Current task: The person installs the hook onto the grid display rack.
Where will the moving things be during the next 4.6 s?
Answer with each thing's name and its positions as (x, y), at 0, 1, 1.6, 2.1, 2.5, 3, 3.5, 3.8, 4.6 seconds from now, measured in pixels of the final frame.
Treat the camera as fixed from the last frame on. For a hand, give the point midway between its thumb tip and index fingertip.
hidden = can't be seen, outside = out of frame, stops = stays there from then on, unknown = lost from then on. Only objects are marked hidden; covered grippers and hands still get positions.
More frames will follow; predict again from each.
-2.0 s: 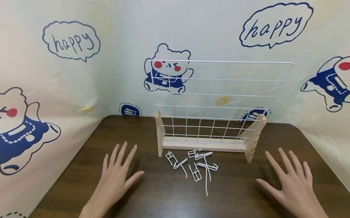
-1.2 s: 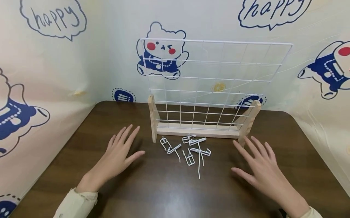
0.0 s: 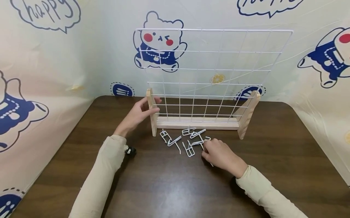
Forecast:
long white wire hook: (201, 143) (203, 145) (210, 136) (229, 111) (237, 104) (250, 100) (264, 76) (272, 64) (266, 68)
right hand: (201, 154) (204, 147) (213, 139) (229, 117) (235, 111) (247, 103) (260, 74) (269, 62) (265, 73)

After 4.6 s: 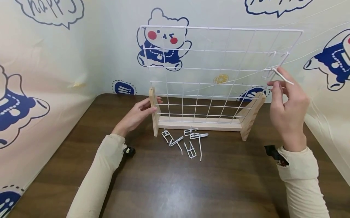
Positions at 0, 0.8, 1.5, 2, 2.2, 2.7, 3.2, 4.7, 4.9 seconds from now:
long white wire hook: (199, 137) (199, 137) (199, 137) (200, 138) (200, 138) (203, 137) (205, 141) (222, 113) (229, 108)
right hand: (273, 74) (241, 97) (198, 137) (193, 146) (193, 147) (201, 152) (205, 153) (212, 125) (220, 120)

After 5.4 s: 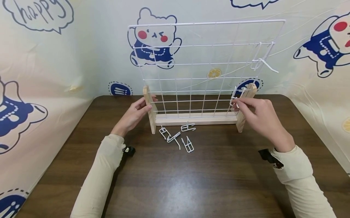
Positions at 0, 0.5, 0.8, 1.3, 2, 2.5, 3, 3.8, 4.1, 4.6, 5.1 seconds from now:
long white wire hook: (236, 100) (240, 96) (244, 95) (246, 95) (242, 100) stops
right hand: (230, 102) (236, 97) (240, 96) (244, 94) (240, 107) (241, 106) (241, 103) (211, 123) (203, 127) (189, 136) (183, 145)

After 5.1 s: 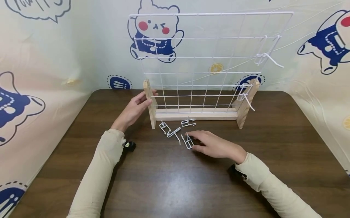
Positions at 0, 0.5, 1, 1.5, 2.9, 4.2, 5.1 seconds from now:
short white wire hook: (188, 142) (192, 151) (198, 155) (200, 144) (210, 116) (209, 71) (210, 44)
right hand: (183, 141) (188, 153) (193, 155) (196, 145) (207, 117) (204, 71) (203, 46)

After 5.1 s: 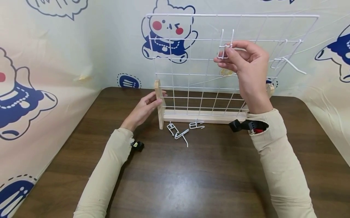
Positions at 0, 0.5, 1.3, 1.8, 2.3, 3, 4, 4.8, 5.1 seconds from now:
short white wire hook: (226, 46) (221, 54) stops
short white wire hook: (196, 125) (196, 125) (196, 125) (196, 125) (196, 125) (196, 128) (207, 132) (208, 132) (207, 135)
right hand: (221, 47) (215, 57) (220, 88) (205, 104) (195, 116) (192, 131) (200, 125) (200, 128) (202, 136)

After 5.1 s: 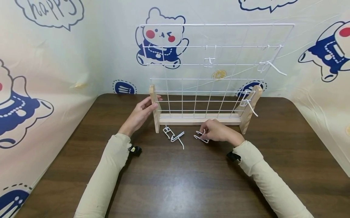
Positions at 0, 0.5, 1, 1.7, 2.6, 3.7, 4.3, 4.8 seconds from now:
short white wire hook: (202, 136) (200, 130) (202, 117) (204, 110) (201, 98) (203, 99) stops
right hand: (197, 137) (194, 130) (194, 119) (198, 111) (198, 98) (198, 101) (199, 108) (191, 114)

